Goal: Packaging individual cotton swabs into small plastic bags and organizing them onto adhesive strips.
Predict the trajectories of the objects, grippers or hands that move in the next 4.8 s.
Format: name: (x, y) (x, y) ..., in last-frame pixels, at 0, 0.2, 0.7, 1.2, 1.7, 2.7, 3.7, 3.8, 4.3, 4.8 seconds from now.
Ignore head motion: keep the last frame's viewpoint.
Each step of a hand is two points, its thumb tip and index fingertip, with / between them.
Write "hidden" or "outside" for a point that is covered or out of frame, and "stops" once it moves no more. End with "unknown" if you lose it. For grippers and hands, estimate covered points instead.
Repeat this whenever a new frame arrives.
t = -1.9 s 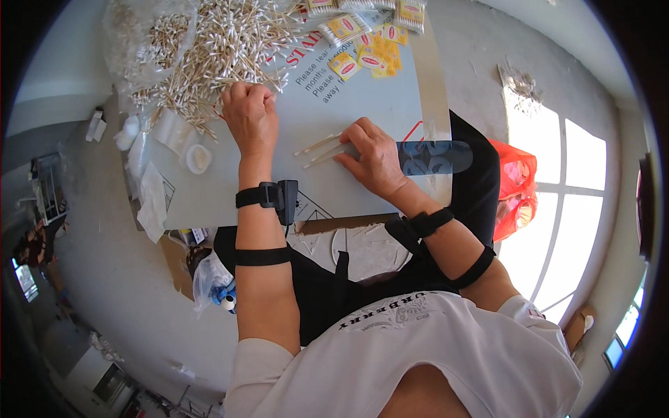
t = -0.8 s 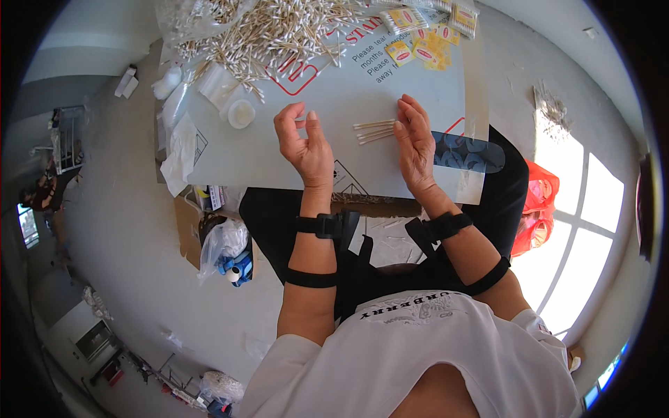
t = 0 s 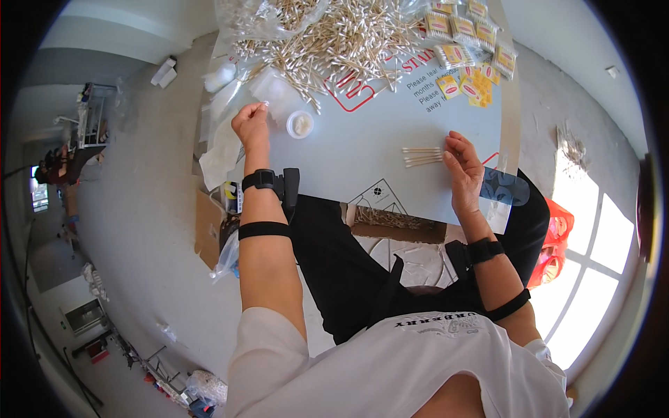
small clear plastic bag: (274, 94) (279, 96) (298, 115) (388, 170) (481, 241) (520, 232) (533, 191) (530, 192) (521, 193) (512, 188)
left hand: (263, 103)/(263, 103) (272, 105)/(271, 104) (300, 125)/(290, 123) (376, 154)/(366, 153) (460, 233)/(453, 235) (503, 217)/(494, 219) (520, 171)/(520, 168) (516, 172)/(517, 170) (512, 169)/(510, 166) (495, 168)/(496, 161)
right hand: (448, 152)/(446, 140) (461, 148)/(455, 141) (431, 201)/(423, 205) (441, 231)/(435, 230) (476, 230)/(478, 225) (512, 221)/(508, 231) (519, 187)/(513, 190) (515, 187)/(510, 190) (503, 188)/(497, 193) (479, 190)/(481, 205)

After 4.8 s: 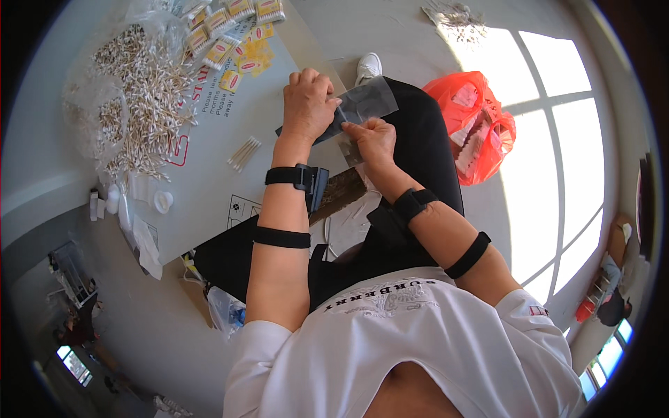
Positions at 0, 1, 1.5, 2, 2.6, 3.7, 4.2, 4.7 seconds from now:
bunch of cotton swabs: (245, 153) (248, 155) (246, 156) (246, 155) (253, 152) (263, 148) (269, 146) (275, 145)
left hand: (336, 99)/(329, 93) (205, 128)/(195, 128) (200, 166)/(198, 168) (214, 150)/(211, 151) (234, 143)/(231, 140) (269, 154)/(243, 134) unknown
right hand: (342, 128)/(356, 140) (264, 151)/(256, 138) (261, 151)/(256, 140) (262, 151)/(255, 138) (268, 149)/(257, 136) (293, 123)/(283, 105) (286, 130)/(279, 127) (294, 141)/(281, 124)

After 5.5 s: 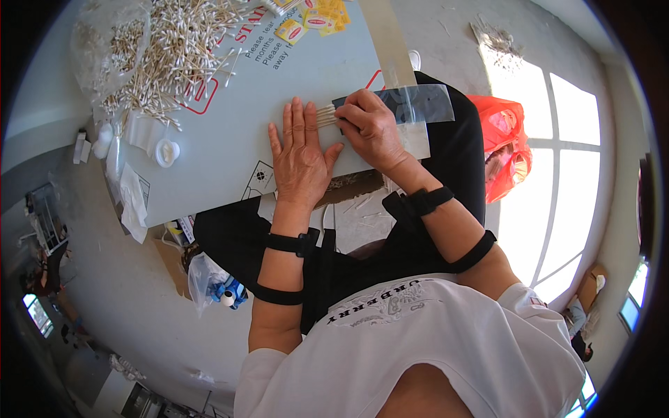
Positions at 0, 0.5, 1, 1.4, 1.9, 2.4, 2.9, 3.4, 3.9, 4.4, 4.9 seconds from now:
single cotton swab: hidden hidden hidden hidden (226, 77) (269, 99) (274, 105) (280, 111) (285, 113) (291, 85) (291, 85)
pair of cotton swabs: hidden hidden hidden hidden hidden hidden (218, 75) (274, 72) (270, 79) (270, 79) (278, 75)
right hand: (341, 124)/(341, 115) (338, 126)/(333, 107) (332, 109)/(332, 102) (329, 102)/(332, 101) (329, 103)/(333, 100) (330, 102)/(334, 99) (326, 103)/(330, 99) stops

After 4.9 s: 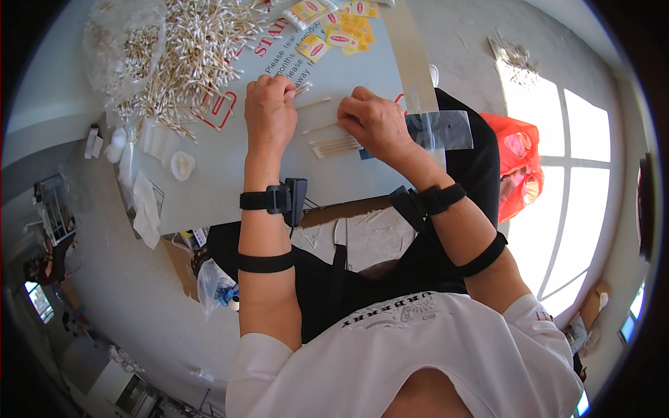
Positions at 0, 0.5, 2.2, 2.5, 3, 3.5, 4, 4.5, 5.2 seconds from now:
single cotton swab: (313, 102) (324, 119) hidden hidden hidden hidden hidden hidden hidden
pair of cotton swabs: (298, 92) (322, 114) hidden hidden hidden hidden hidden hidden hidden
pair of cotton swabs: hidden hidden hidden hidden hidden hidden hidden (223, 87) (292, 93)
left hand: (290, 95)/(290, 89) (310, 122)/(314, 112) (325, 147)/(309, 109) (330, 147)/(311, 109) (339, 155)/(318, 117) (337, 160)/(322, 122) (315, 144)/(295, 113) (235, 92)/(224, 101) (296, 110)/(287, 104)
right hand: (344, 122)/(349, 119) (342, 121)/(347, 117) (355, 205)/(345, 196) (351, 136)/(344, 108) (351, 130)/(346, 119) (376, 182)/(372, 165) (356, 156)/(367, 146) stops

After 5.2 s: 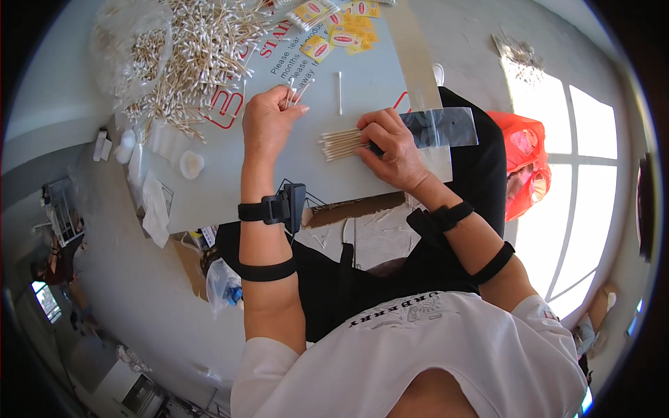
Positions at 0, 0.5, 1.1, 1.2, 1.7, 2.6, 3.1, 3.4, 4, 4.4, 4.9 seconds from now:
bunch of cotton swabs: (343, 143) (346, 143) (346, 143) (346, 143) (346, 143) (346, 140) (355, 138) (361, 135) (358, 139) stops
single cotton swab: (340, 93) (328, 96) (314, 99) (301, 101) hidden hidden hidden hidden hidden hidden hidden
pair of cotton swabs: (298, 93) (295, 93) (301, 109) (309, 120) (322, 109) (338, 112) (343, 108) (351, 115) hidden hidden hidden
left hand: (302, 110)/(293, 104) (293, 104)/(286, 101) (292, 117)/(288, 116) (304, 130)/(301, 127) (322, 122)/(317, 104) (346, 146)/(319, 106) (358, 137)/(325, 99) (364, 138)/(335, 104) (344, 121)/(326, 94) (365, 150)/(343, 113) (338, 132)/(317, 102)
right hand: (363, 151)/(371, 143) (383, 96)/(388, 82) (337, 94)/(338, 92) (308, 83)/(303, 78) (375, 107)/(372, 101) (359, 120)/(357, 112) (365, 112)/(360, 98) (376, 125)/(373, 111) (377, 107)/(374, 89) (380, 116)/(372, 96) (377, 119)/(376, 97)

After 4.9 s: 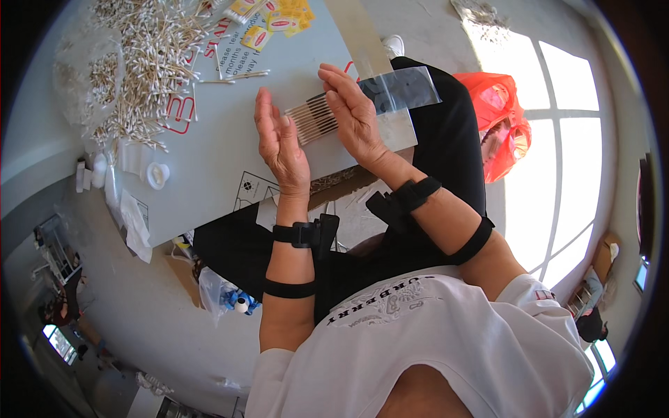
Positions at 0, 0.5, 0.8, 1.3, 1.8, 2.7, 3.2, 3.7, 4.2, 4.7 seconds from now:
bunch of cotton swabs: (311, 119) (322, 114) (322, 112) (320, 115) (320, 116) (333, 107) (366, 96) (371, 95) (381, 93) (384, 93)
right hand: (327, 94)/(323, 73) (339, 110)/(338, 100) (335, 109)/(339, 104) (328, 135)/(314, 102) (326, 134)/(316, 103) (380, 98)/(381, 96) (382, 94)/(391, 95) (376, 96)/(385, 99) (414, 79)/(411, 84) (397, 80)/(393, 86)

